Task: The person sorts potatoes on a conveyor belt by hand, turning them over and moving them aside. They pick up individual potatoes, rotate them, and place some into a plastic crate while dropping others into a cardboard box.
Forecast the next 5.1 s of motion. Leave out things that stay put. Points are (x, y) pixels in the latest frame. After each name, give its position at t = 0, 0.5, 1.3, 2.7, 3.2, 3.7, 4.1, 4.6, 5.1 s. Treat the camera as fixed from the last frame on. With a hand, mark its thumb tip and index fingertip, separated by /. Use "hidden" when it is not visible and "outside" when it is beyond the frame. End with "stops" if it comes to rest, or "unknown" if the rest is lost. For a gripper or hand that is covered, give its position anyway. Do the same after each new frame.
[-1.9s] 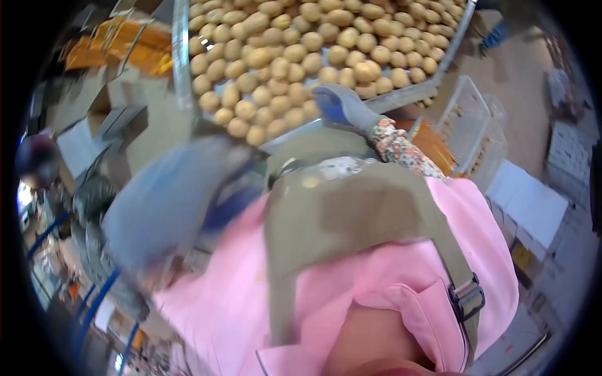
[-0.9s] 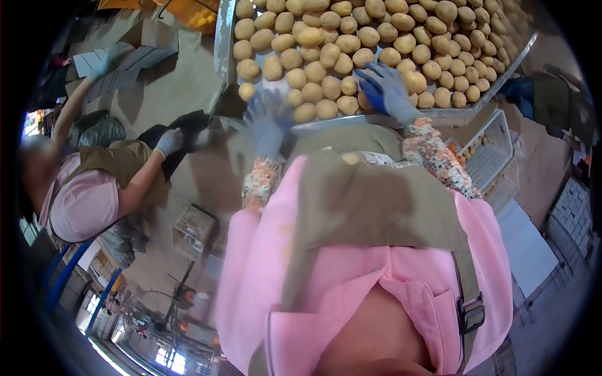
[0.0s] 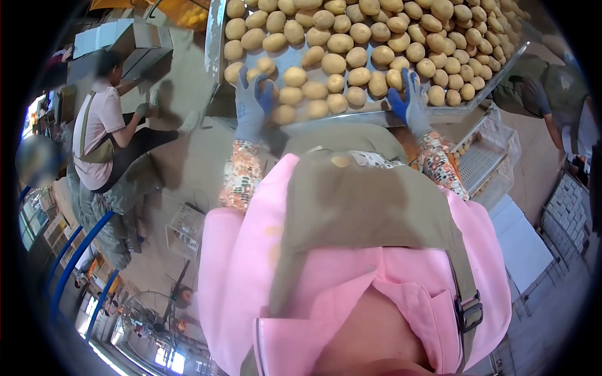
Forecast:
left hand: (269, 84)/(264, 78) (277, 107)/(263, 91) (281, 103)/(263, 88) (274, 106)/(257, 89) (276, 111)/(256, 97) (338, 106)/(314, 87) (332, 110)/(307, 94) (335, 89)/(320, 71) (305, 113)/(289, 90)
right hand: (391, 90)/(402, 70) (382, 91)/(396, 69) (337, 114)/(334, 99) (358, 117)/(360, 114) (381, 87)/(380, 73) (351, 83)/(344, 70) (363, 28)/(355, 16) (384, 89)/(373, 85) (371, 80)/(368, 57)

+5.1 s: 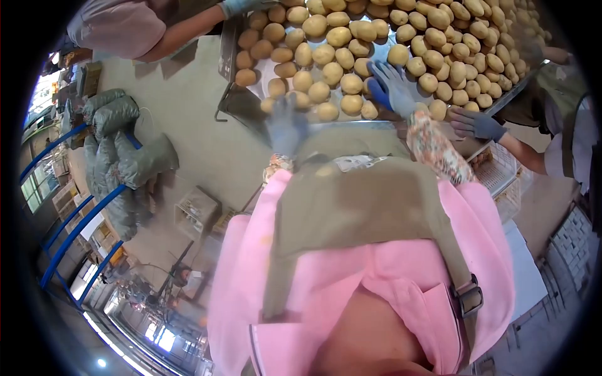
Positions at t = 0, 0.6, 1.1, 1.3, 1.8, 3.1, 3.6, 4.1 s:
left hand: (305, 116)/(293, 94) (357, 107)/(367, 88) (291, 123)/(273, 103) (289, 109)/(272, 90) (348, 89)/(348, 77) (303, 83)/(298, 69) (287, 114)/(276, 96) (302, 114)/(288, 91)
right hand: (371, 89)/(371, 67) (363, 113)/(359, 97) (348, 114)/(355, 93) (341, 111)/(352, 94) (400, 110)/(386, 104) (365, 98)/(366, 84) (394, 106)/(386, 96) (366, 91)/(357, 77)

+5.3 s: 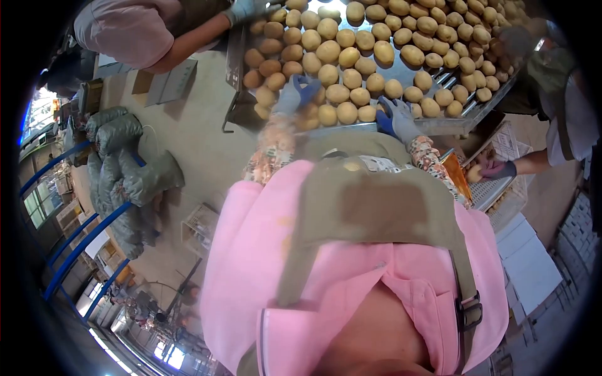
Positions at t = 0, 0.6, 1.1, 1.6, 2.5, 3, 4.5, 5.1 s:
large oval yellow potato: hidden (336, 99) (346, 94) (355, 100) (352, 105) (350, 104) hidden hidden
left hand: (316, 81)/(307, 84) (343, 102)/(335, 76) (357, 98)/(349, 75) (348, 96)/(345, 81) (358, 111)/(353, 95) (362, 116)/(348, 83) (312, 102)/(305, 88) (309, 119)/(301, 101)
right hand: (380, 113)/(384, 98) (345, 97)/(333, 91) (350, 108)/(356, 83) (360, 105)/(355, 89) (353, 122)/(359, 87) (350, 119)/(358, 81) (334, 114)/(335, 105) (314, 130)/(311, 123)

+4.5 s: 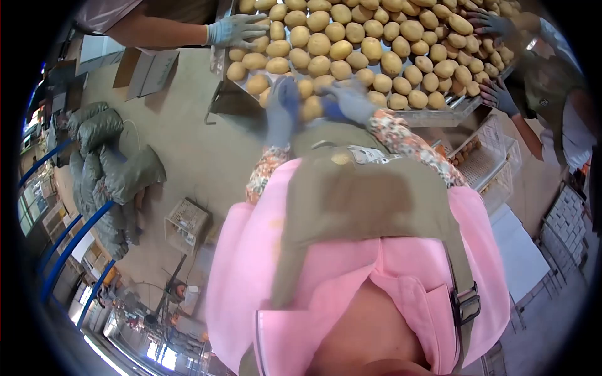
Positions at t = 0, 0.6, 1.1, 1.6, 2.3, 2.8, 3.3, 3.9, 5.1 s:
left hand: (300, 91)/(293, 77) (296, 109)/(288, 90) (269, 84)/(258, 70) (284, 112)/(269, 93) (288, 110)/(274, 92) (301, 82)/(290, 62) (275, 88)/(261, 71) (283, 101)/(273, 82) (295, 114)/(278, 93)
right hand: (322, 104)/(323, 95) (301, 120)/(297, 113) (329, 112)/(317, 108) (382, 95)/(375, 79) (382, 97)/(379, 83) (322, 98)/(311, 91) (311, 119)/(300, 110) (354, 109)/(348, 103) (385, 89)/(384, 75)

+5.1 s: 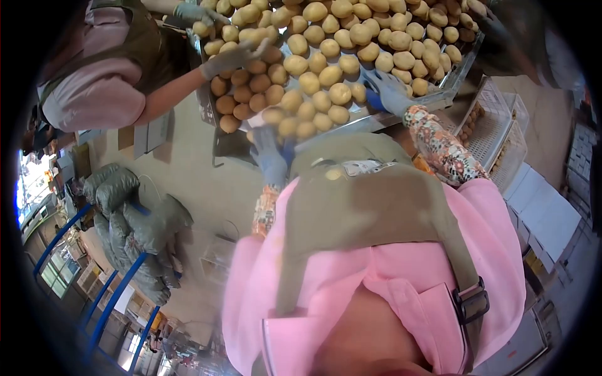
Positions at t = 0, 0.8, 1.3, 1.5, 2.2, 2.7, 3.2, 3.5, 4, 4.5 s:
oval yellow potato: hidden hidden hidden hidden hidden hidden (298, 106) (317, 100) (380, 102) (423, 119)
left hand: (291, 139)/(269, 125) (289, 132)/(264, 117) (247, 93)/(223, 91) (281, 110)/(253, 98) (262, 106)/(249, 89) (270, 113)/(250, 102) (313, 122)/(284, 95) (327, 121)/(305, 93) (302, 124)/(284, 105) (288, 137)/(263, 121)
right hand: (367, 91)/(361, 77) (346, 84)/(341, 81) (322, 106)/(313, 105) (354, 84)/(352, 79) (325, 111)/(312, 106) (359, 110)/(357, 94) (309, 116)/(296, 93) (320, 101)/(307, 95) (391, 96)/(378, 89) (410, 122)/(425, 106)

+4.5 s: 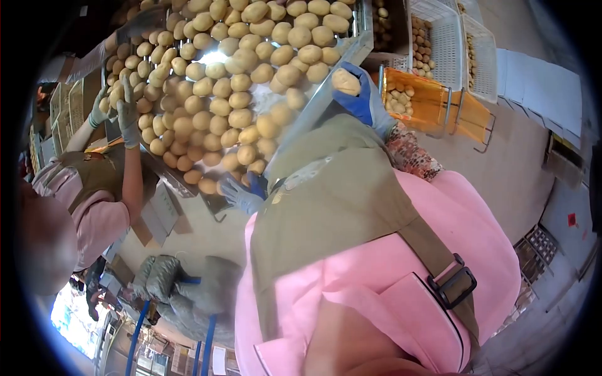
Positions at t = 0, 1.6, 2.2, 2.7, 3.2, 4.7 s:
oval yellow potato: (346, 83) (302, 102) (523, 117) hidden hidden hidden
left hand: (251, 171)/(224, 172) (247, 121)/(232, 112) (258, 156)/(239, 144) (266, 143)/(234, 139) (242, 191)/(234, 190) (202, 126)/(192, 115)
right hand: (334, 95)/(341, 68) (307, 114)/(293, 99) (522, 113)/(526, 115) (291, 123)/(273, 115) (249, 76)/(238, 50) (274, 121)/(270, 113)

